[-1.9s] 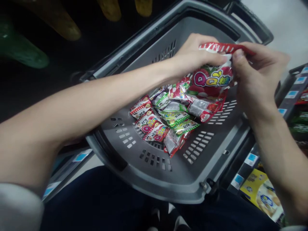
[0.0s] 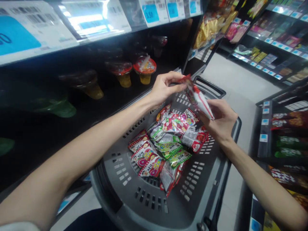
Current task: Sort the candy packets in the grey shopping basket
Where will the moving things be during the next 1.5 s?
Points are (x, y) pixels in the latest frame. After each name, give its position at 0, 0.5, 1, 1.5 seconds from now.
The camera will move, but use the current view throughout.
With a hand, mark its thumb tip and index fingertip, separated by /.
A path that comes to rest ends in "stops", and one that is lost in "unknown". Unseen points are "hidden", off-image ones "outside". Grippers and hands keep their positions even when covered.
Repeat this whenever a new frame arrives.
red QQ candy packet: (198, 98) (197, 102) (196, 101) (191, 99)
left hand: (191, 87)/(184, 82) (189, 90)/(182, 89) (189, 90)/(181, 88) (189, 85)/(183, 84)
right hand: (197, 111)/(202, 103) (206, 117)/(196, 115) (206, 116)/(195, 114) (202, 112)/(200, 109)

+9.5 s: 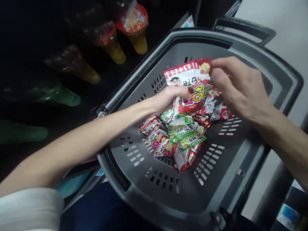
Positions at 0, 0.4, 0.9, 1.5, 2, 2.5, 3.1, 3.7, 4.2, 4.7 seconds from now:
red strawberry QQ candy packet: (190, 87) (204, 91) (214, 93) (221, 86) (220, 84) (220, 87) (219, 82) (220, 74) (225, 74) (226, 74)
left hand: (193, 97)/(201, 90) (211, 115)/(218, 97) (212, 126)/(214, 102) (213, 121)/(213, 93) (204, 117)/(210, 93) (209, 122)/(215, 102) (205, 116)/(208, 100) (205, 110)/(210, 91) (195, 95)/(209, 77) (206, 117)/(215, 116)
right hand: (213, 71)/(206, 70) (216, 63)/(229, 71) (210, 79)/(224, 61) (224, 65)/(241, 52) (227, 59)/(243, 51) (226, 65)/(243, 53) (226, 64)/(239, 54) (239, 54)/(244, 50) (238, 64)/(248, 49) (261, 31)/(246, 41)

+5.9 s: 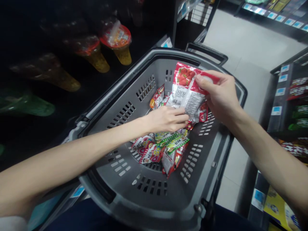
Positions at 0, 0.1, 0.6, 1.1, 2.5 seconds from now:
left hand: (184, 120)/(182, 122) (184, 121)/(182, 122) (184, 120)/(178, 122) (182, 117)/(197, 117) (187, 116)/(189, 104)

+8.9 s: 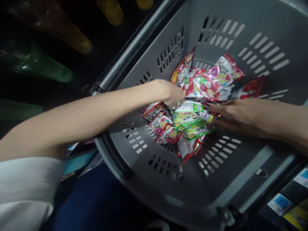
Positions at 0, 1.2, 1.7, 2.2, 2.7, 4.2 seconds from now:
red strawberry QQ candy packet: hidden hidden hidden (166, 98) (209, 84) (221, 56)
left hand: (178, 106)/(180, 103) (173, 105)/(173, 100) (162, 103)/(167, 105) (179, 97)/(183, 96) (251, 34)/(234, 27) (205, 38)/(209, 41)

